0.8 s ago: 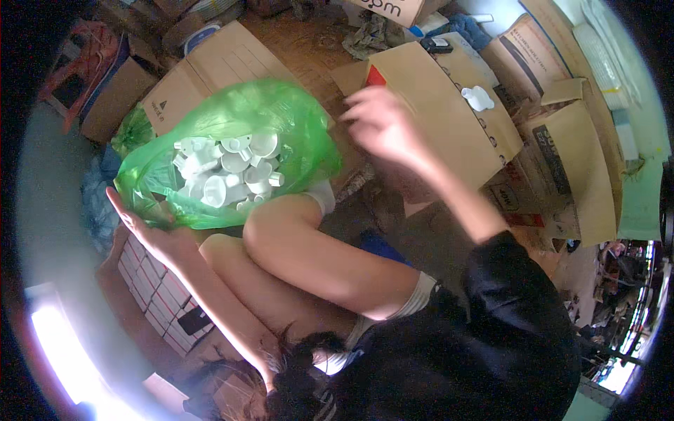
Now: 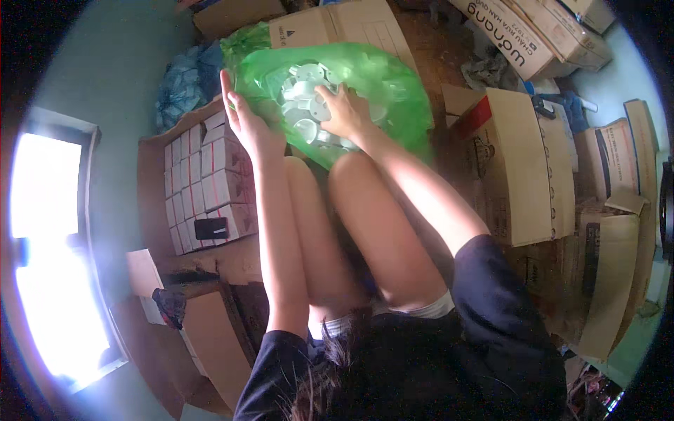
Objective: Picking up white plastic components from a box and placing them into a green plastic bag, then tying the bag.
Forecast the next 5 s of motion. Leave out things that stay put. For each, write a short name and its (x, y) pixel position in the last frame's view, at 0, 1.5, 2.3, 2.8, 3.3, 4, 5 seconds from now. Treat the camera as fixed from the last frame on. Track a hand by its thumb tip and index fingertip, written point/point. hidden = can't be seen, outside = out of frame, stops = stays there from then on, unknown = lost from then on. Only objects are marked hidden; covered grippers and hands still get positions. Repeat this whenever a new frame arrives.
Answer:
green plastic bag of white parts: (335, 101) (299, 75) (293, 108) (301, 111) (301, 113) (300, 112) (319, 102)
left hand: (220, 100)/(218, 82) outside (325, 48)/(288, 17) (293, 72)/(276, 43) (295, 61)/(282, 47) (286, 47)/(288, 55) (309, 51)/(314, 53)
right hand: (319, 126)/(312, 90) outside (312, 17)/(309, 17) (302, 81)/(299, 71) (301, 104)/(301, 57) (284, 72)/(280, 68) (343, 18)/(332, 29)

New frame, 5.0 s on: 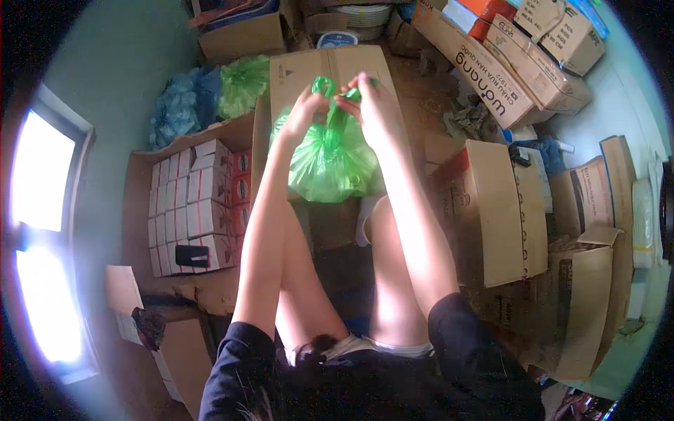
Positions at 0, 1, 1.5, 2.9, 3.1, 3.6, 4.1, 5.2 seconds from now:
green plastic bag of white parts: (329, 151) (344, 148) (329, 148) (327, 153) (332, 150) (327, 152) (322, 152) (334, 155)
left hand: (326, 100)/(329, 102) (305, 100)/(311, 110) (312, 109)/(313, 121) (319, 116)/(315, 115) (317, 112)/(311, 117) (316, 120)/(316, 124) (318, 111)/(320, 110) (248, 336)/(246, 330)
right hand: (363, 76)/(352, 85) (312, 130)/(316, 105) (314, 124)/(311, 114) (318, 144)/(321, 134) (318, 145)/(324, 128) (320, 132)/(321, 127) (330, 143)/(329, 140) (458, 328)/(480, 318)

